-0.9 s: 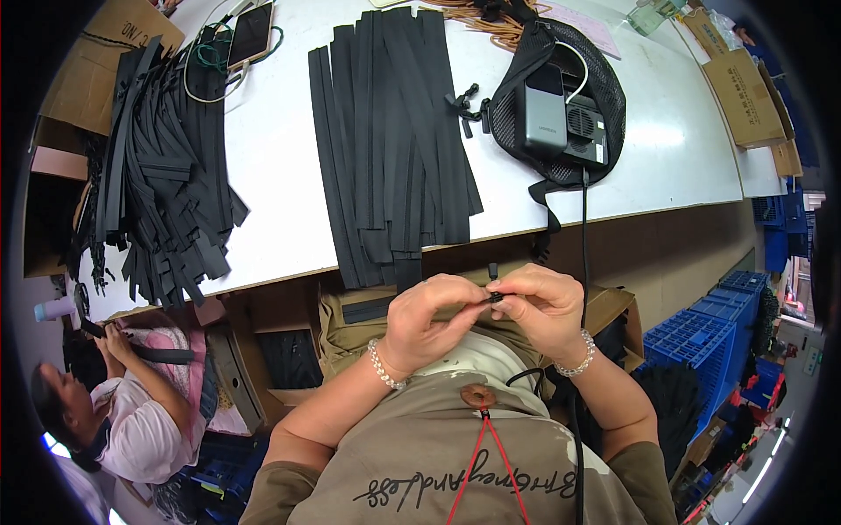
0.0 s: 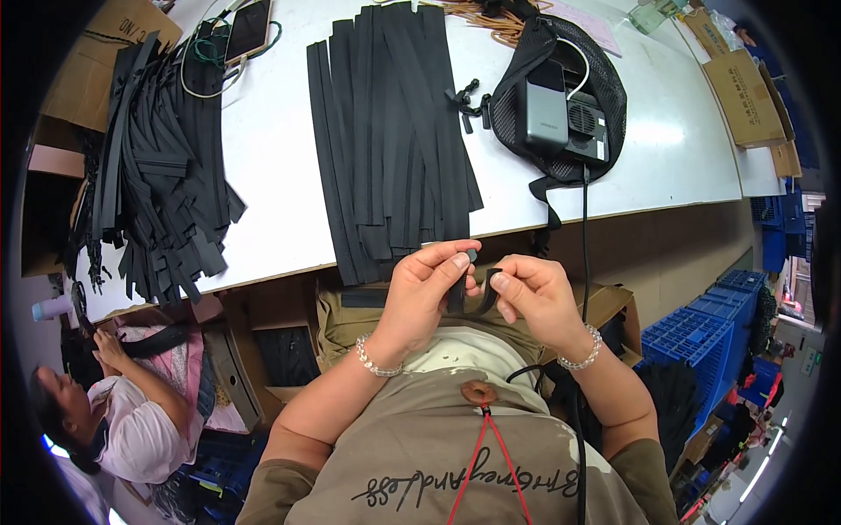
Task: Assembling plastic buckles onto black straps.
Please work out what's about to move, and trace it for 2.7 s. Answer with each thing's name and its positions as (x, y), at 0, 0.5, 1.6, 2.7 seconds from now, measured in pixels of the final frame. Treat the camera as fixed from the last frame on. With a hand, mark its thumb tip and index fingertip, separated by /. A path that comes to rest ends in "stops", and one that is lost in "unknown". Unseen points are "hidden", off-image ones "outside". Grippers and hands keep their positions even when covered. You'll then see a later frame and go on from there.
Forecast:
black strap: (473, 307) (482, 313) (482, 320) (484, 292)
left hand: (463, 258)/(477, 246) (469, 265)/(485, 259) (475, 271)/(488, 267) (480, 293)/(480, 262)

